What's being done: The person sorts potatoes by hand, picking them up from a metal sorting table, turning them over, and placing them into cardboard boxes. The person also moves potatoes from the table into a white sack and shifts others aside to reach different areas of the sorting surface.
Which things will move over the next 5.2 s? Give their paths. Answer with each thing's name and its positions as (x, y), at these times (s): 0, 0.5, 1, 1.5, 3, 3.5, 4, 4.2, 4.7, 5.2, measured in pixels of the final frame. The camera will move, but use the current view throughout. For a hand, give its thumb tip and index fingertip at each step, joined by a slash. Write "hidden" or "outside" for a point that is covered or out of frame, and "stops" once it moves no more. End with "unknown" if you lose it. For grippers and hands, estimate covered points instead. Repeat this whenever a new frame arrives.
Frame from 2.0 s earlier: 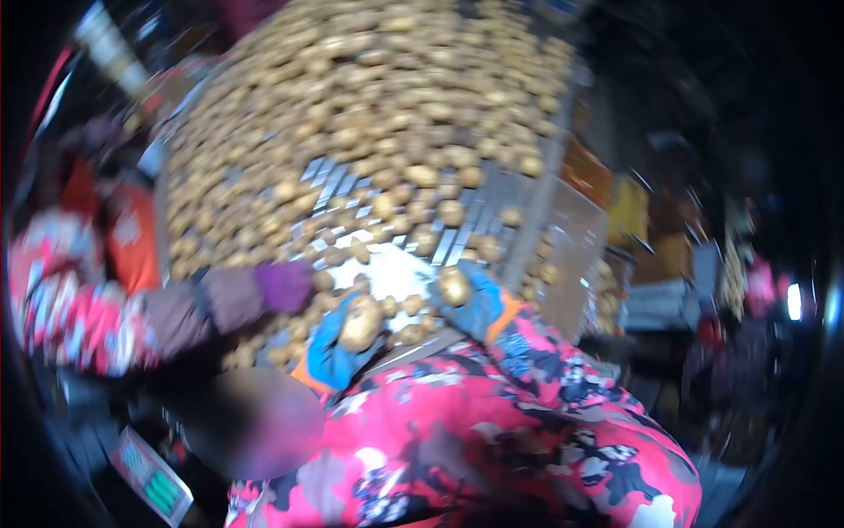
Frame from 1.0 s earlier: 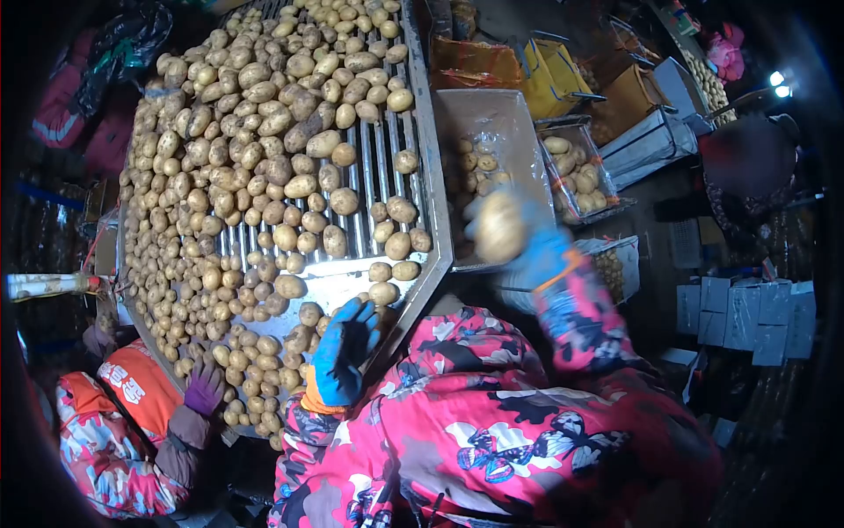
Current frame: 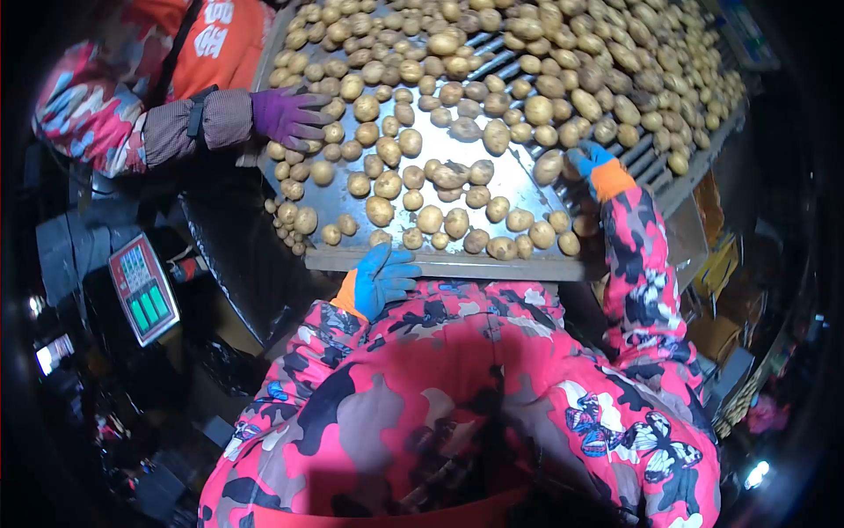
oval brownish potato: (549, 168) (494, 135) hidden hidden hidden hidden hidden hidden hidden hidden
round yellow potato: hidden hidden (540, 111) (540, 111) (555, 158) (608, 226) hidden hidden hidden hidden
large mud-covered potato: hidden hidden hidden hidden hidden hidden (644, 95) (644, 95) (644, 95) (584, 157)
left hand: (382, 243)/(409, 257) (380, 237)/(410, 258) (382, 237)/(407, 259) (389, 236)/(410, 257) (383, 238)/(411, 257) (386, 239)/(412, 259) (383, 240)/(409, 257) (387, 236)/(409, 256) (437, 221)/(450, 236) (628, 127)/(619, 136)
right hand: (571, 154)/(583, 141) (509, 128)/(501, 117) (503, 201)/(517, 181) (648, 234)/(669, 192) (595, 135)/(541, 138) (659, 234)/(630, 227) (500, 229)/(498, 221) (588, 153)/(599, 135) (624, 103)/(635, 94) (651, 194)/(638, 116)

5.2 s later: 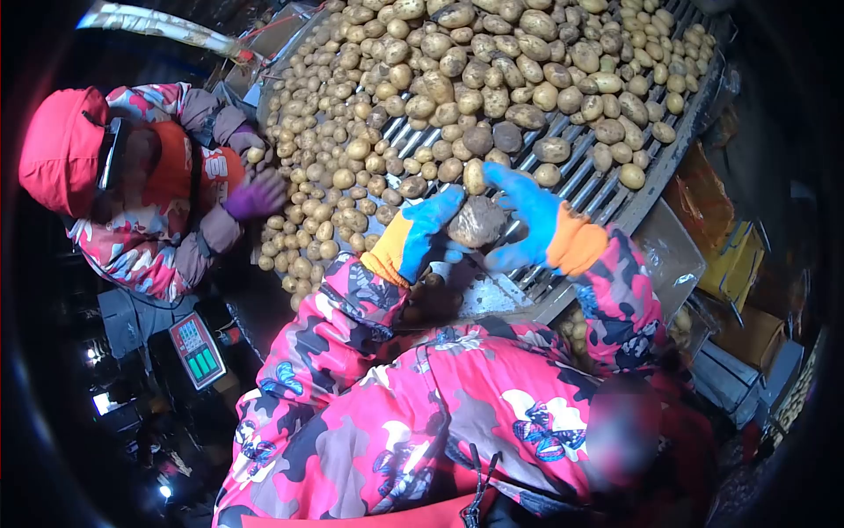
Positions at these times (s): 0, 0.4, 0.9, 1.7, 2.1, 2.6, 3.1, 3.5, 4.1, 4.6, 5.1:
large mud-covered potato: (477, 222) (475, 241) (507, 249) (499, 228) (564, 247) hidden hidden hidden hidden hidden hidden
dark muddy potato: (508, 136) (508, 136) (508, 136) (508, 136) (508, 136) (508, 136) (487, 145) (458, 230) (479, 264) (505, 223) (526, 216)
left hand: (456, 201)/(474, 203) (472, 224)/(474, 226) (507, 245)/(505, 221) (522, 254)/(502, 184) (535, 265)/(526, 203) (457, 268)/(456, 247) (407, 276)/(405, 256) (434, 200)/(470, 215) (483, 245)/(496, 211) (502, 228)/(492, 197) (515, 238)/(499, 193)
right hand: (489, 261)/(484, 175) (462, 242)/(453, 226) (518, 205)/(505, 207) (726, 193)/(709, 180) (632, 225)/(581, 210) (690, 273)/(702, 265) (494, 134)/(488, 140) (473, 261)/(459, 183) (460, 264)/(448, 258) (541, 166)/(540, 138) (549, 187)/(513, 193)

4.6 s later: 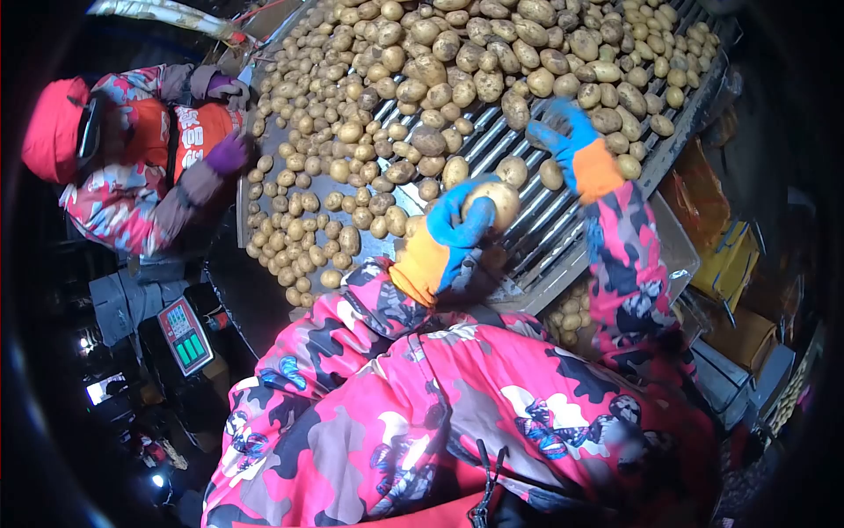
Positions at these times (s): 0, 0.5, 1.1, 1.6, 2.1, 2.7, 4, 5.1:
oval dirt-speckled potato: (544, 136) (544, 136) (544, 136) (473, 198) (500, 229) (493, 198) hidden (493, 181)
left hand: (490, 211)/(481, 179) (504, 222)/(488, 176) (483, 248)/(479, 241) (487, 204)/(458, 165) (503, 246)/(497, 200) (463, 199)/(471, 191) (464, 234)/(470, 219) (434, 236)/(439, 221)
right hand: (534, 150)/(533, 121) (541, 171)/(504, 177) (584, 120)/(597, 101) (505, 155)/(481, 162) (494, 169)/(486, 178) (489, 222)/(483, 163) (457, 222)/(459, 195) (538, 128)/(465, 148)

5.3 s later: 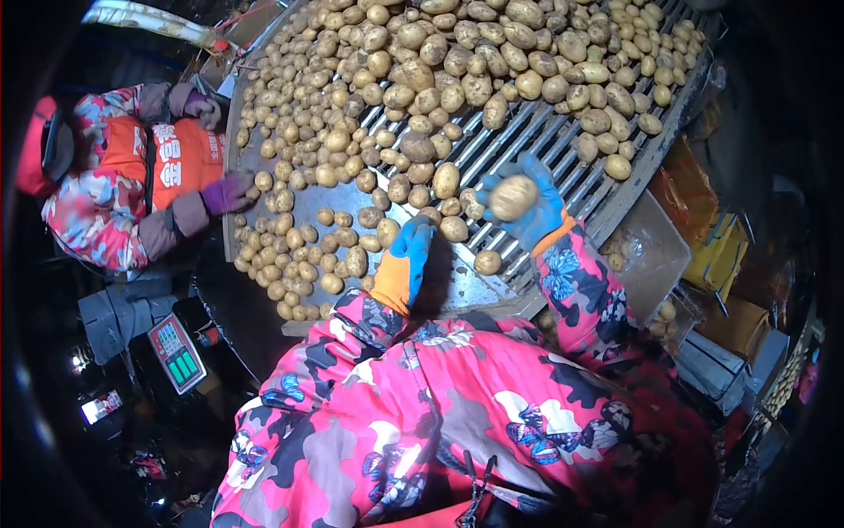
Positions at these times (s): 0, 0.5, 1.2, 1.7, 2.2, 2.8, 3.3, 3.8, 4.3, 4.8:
oval dirt-speckled potato: (512, 197) (549, 257) (555, 265) (580, 302) hidden hidden hidden hidden hidden hidden
reddish-brown potato: (418, 148) (445, 136) (562, 213) (586, 251) (551, 241) (514, 252) hidden hidden hidden hidden
oval pale yellow potato: (540, 175) (540, 175) (540, 175) (540, 175) (540, 175) (540, 175) (535, 175) (418, 197) (427, 205) (427, 205)
left hand: (425, 232)/(427, 220) (447, 127)/(457, 130) (532, 178)/(540, 198) (590, 262)/(590, 230) (543, 200)/(570, 245) (484, 238)/(484, 253) (316, 301)/(345, 299) (316, 306)/(348, 314) stops
right hand: (538, 156)/(496, 169) (565, 215)/(527, 225) (579, 221)/(537, 217) (613, 254)/(568, 247) (673, 324)/(659, 300) (550, 243)/(537, 229) (539, 188)/(553, 148) (408, 243)/(412, 198) (450, 276)/(461, 241) (465, 292)/(472, 254)

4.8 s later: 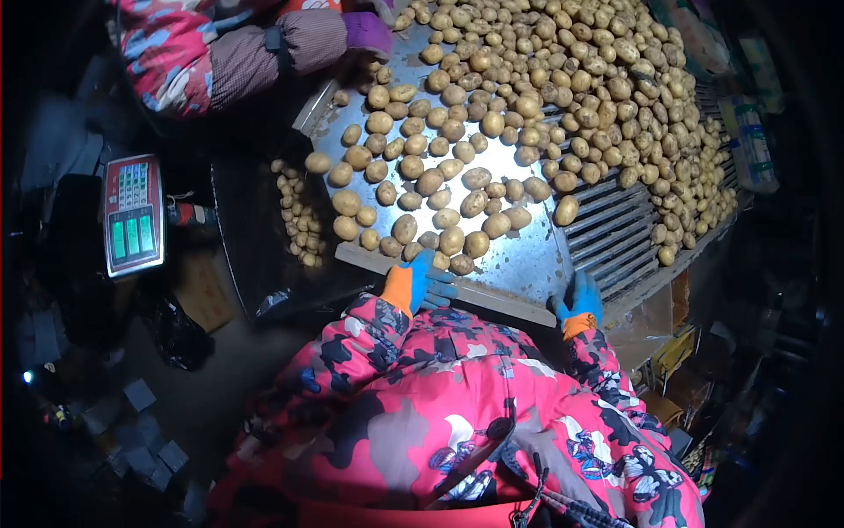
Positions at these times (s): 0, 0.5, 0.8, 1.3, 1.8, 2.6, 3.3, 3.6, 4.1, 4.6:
small oval tan potato: hidden hidden hidden hidden hidden (551, 241) (573, 275) hidden hidden hidden
small yellow potato: hidden hidden hidden hidden hidden hidden (499, 248) (499, 248) (579, 275) hidden
left hand: (428, 247)/(448, 277) (433, 255)/(435, 264) (425, 252)/(433, 262) (422, 252)/(441, 274) (429, 248)/(445, 270) (427, 252)/(444, 284) (429, 250)/(443, 282) (479, 250)/(483, 237) (537, 227)/(533, 219) (601, 281)/(586, 301)
right hand: (558, 298)/(581, 269) (554, 297)/(569, 264) (559, 289)/(570, 260) (526, 190)/(509, 176) (491, 192)/(494, 179) (576, 230)/(539, 220) (584, 255)/(561, 255) (563, 242)/(551, 238) (603, 268)/(587, 263) (581, 292)/(573, 286)

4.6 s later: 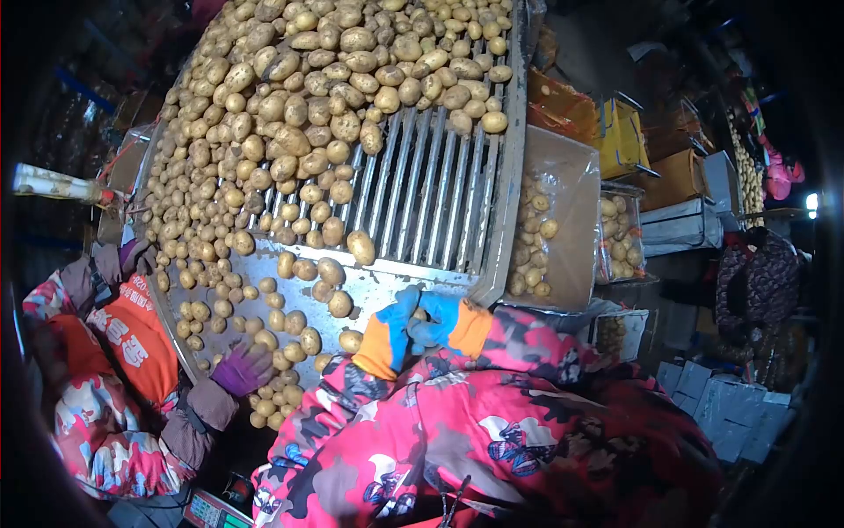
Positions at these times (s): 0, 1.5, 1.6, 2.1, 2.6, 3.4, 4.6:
left hand: (409, 299)/(425, 318) (385, 322)/(386, 317) (373, 313)/(362, 298) (395, 298)/(382, 277) (396, 294)/(381, 272) (397, 299)/(383, 277) (353, 343)/(351, 328)
right hand: (420, 308)/(415, 305) (436, 254)/(432, 236) (435, 254)/(432, 236) (434, 243)/(435, 226) (311, 59)/(322, 25) (363, 152)/(354, 140) (563, 146)/(552, 143)

